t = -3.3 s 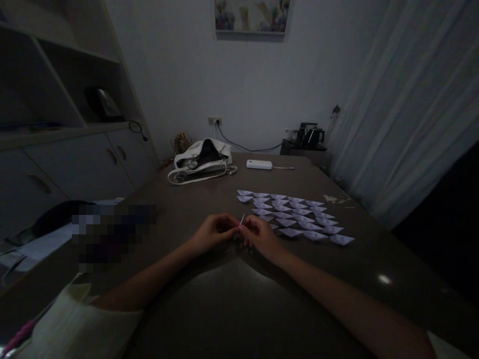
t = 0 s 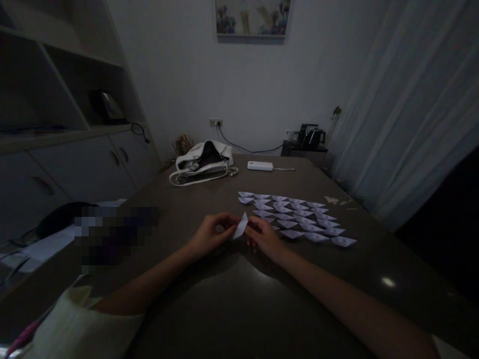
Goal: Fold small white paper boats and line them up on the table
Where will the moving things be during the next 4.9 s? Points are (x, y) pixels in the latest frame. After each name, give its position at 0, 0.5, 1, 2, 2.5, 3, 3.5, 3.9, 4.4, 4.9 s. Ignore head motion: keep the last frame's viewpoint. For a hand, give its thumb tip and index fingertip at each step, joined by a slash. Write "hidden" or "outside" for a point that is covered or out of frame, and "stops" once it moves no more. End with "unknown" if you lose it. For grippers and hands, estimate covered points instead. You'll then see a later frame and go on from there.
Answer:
small white paper boat: (241, 226) (241, 226) (241, 225) (240, 228) (241, 227) (240, 229) (239, 231) (239, 232) (239, 236) (239, 231)
left hand: (238, 227)/(242, 222) (238, 226)/(240, 225) (238, 226)/(240, 224) (237, 228)/(238, 227) (236, 229)/(238, 229) (237, 231)/(242, 229) (238, 233)/(242, 232) (240, 235)/(245, 233) (239, 238)/(241, 236) (238, 232)/(239, 233)
right hand: (241, 226)/(241, 229) (241, 227)/(241, 230) (242, 225)/(241, 230) (240, 229)/(239, 232) (240, 228)/(239, 231) (240, 229)/(239, 231) (239, 233)/(238, 233) (239, 233)/(238, 232) (238, 237)/(239, 234) (241, 232)/(249, 232)

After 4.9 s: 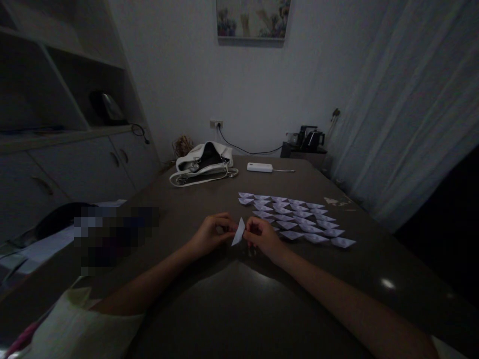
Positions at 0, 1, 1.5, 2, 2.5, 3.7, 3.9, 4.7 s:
left hand: (238, 233)/(239, 234) (234, 230)/(236, 230) (235, 230)/(238, 228) (232, 227)/(235, 223) (233, 229)/(236, 225) (236, 225)/(236, 215) (237, 228)/(241, 223) (235, 219)/(231, 222)
right hand: (241, 233)/(249, 233) (241, 230)/(242, 232) (240, 230)/(242, 233) (246, 225)/(238, 227) (246, 224)/(242, 230) (241, 228)/(245, 234) (240, 230)/(246, 236) (242, 225)/(243, 225)

